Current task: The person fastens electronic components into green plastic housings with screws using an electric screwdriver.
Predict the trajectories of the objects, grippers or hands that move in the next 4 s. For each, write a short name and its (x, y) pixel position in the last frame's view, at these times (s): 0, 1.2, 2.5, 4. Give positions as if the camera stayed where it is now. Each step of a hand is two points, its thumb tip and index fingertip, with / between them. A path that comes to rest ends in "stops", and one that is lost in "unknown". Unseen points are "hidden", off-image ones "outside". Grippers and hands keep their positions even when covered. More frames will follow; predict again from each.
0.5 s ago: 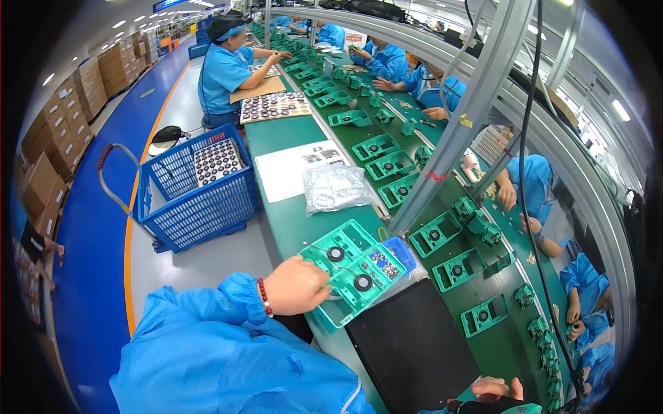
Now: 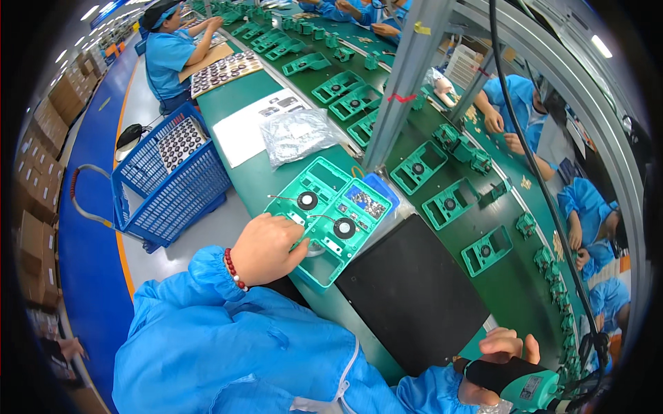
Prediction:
pair of green plastic housings with speakers: (325, 217) (338, 223) (331, 210) (331, 215)
green and black electric screwdriver: (515, 381) (505, 374) (503, 366) (487, 365)
left hand: (306, 244)/(291, 247) (318, 249)/(302, 252) (310, 233)/(298, 234) (309, 235)/(297, 233)
right hand: (486, 411)/(535, 335) outside/(520, 329) (480, 399)/(511, 316) (452, 401)/(489, 319)

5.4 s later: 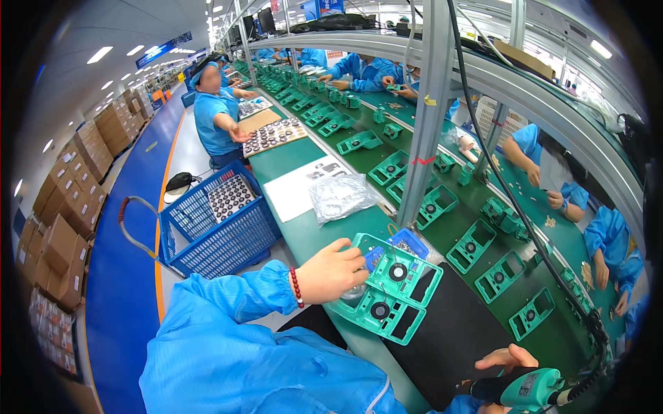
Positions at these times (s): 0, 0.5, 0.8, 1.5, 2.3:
pair of green plastic housings with speakers: (386, 290) (382, 271) (345, 221) (322, 202) (291, 164)
green and black electric screwdriver: (520, 388) (516, 383) (515, 381) (512, 376) (512, 372)
left hand: (353, 281)/(358, 276) (352, 277)/(345, 272) (327, 234)/(316, 233) (310, 209)/(304, 216) (278, 170)/(276, 161)
right hand: (483, 410)/(519, 342) (495, 410)/(515, 335) (495, 409)/(511, 334) (480, 372)/(506, 334) (469, 370)/(501, 328)

